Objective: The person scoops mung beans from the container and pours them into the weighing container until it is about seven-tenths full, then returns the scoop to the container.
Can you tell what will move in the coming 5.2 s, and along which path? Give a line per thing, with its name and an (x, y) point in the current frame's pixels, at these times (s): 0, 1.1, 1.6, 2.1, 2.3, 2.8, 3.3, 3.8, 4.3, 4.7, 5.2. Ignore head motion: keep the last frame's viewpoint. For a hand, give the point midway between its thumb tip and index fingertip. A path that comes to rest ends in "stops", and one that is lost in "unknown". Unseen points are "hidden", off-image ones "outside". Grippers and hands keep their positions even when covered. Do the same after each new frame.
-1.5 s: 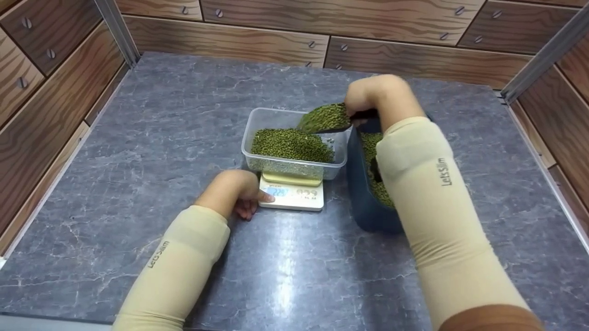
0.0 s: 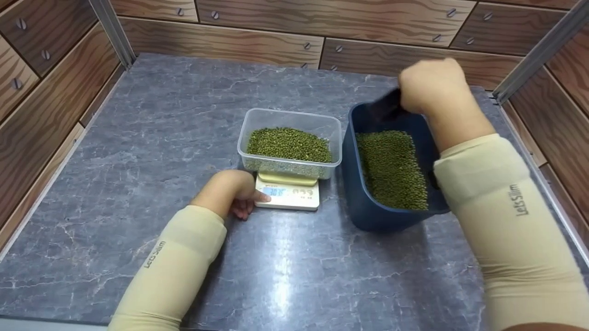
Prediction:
black plastic scoop: (387, 106) (383, 156) (382, 169) (382, 176) (382, 179) (384, 176) (387, 168) (394, 157) (403, 140) (407, 132) (405, 130)
right hand: (416, 104) (393, 162) (396, 169) unknown

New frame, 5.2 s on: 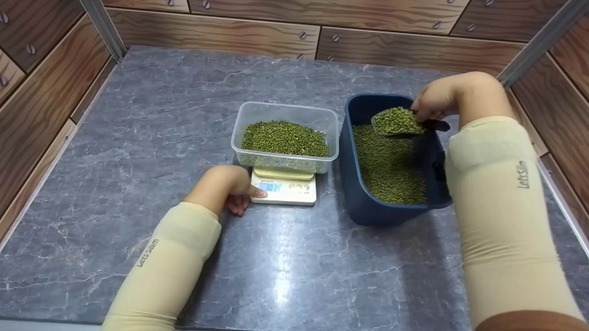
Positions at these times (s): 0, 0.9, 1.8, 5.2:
black plastic scoop: (403, 122) (392, 120) (341, 114) (387, 173)
right hand: (426, 124) (415, 119) (369, 116) (401, 161)

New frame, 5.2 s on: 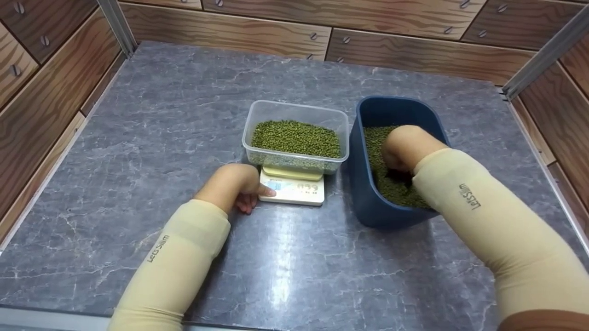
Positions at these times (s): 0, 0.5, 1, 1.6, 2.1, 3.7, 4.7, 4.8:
black plastic scoop: (397, 176) (395, 182) (391, 186) (393, 181) (397, 171) (425, 129) (423, 127) (421, 125)
right hand: (411, 165) (403, 181) (403, 180) (408, 172) (419, 163) (449, 140) (445, 135) (442, 134)

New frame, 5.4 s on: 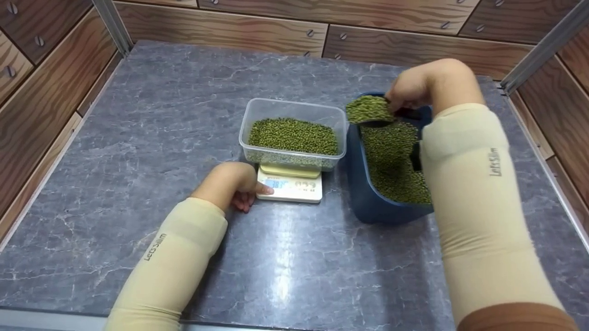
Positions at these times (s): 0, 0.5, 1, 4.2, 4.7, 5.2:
black plastic scoop: (375, 111) (332, 111) (308, 110) (388, 175) stops
right hand: (398, 116) (364, 118) (331, 108) (403, 169) stops

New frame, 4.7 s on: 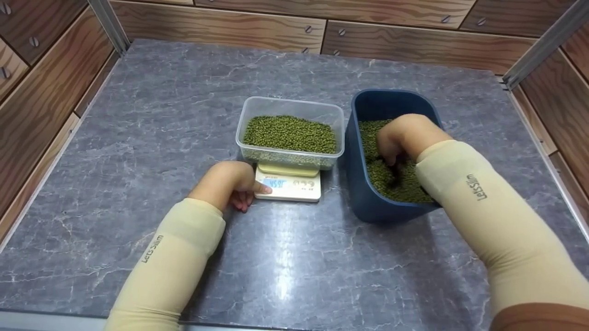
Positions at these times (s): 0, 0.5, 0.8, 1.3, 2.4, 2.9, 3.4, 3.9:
black plastic scoop: (386, 171) (386, 171) (387, 168) (392, 157) (414, 126) (414, 120) (414, 119) (410, 114)
right hand: (401, 170) (402, 167) (405, 163) (415, 150) (437, 135) (434, 128) (435, 128) (434, 123)

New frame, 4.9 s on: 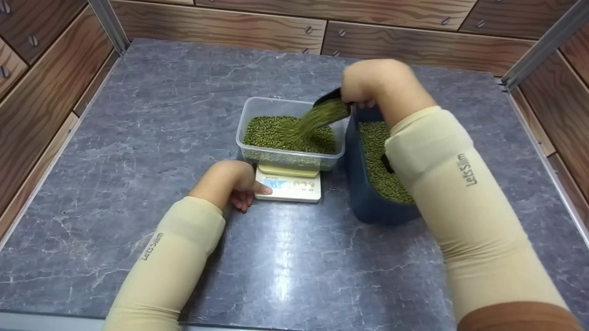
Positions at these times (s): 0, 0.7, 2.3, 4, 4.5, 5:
black plastic scoop: hidden (330, 109) hidden (389, 172) (392, 162) (400, 151)

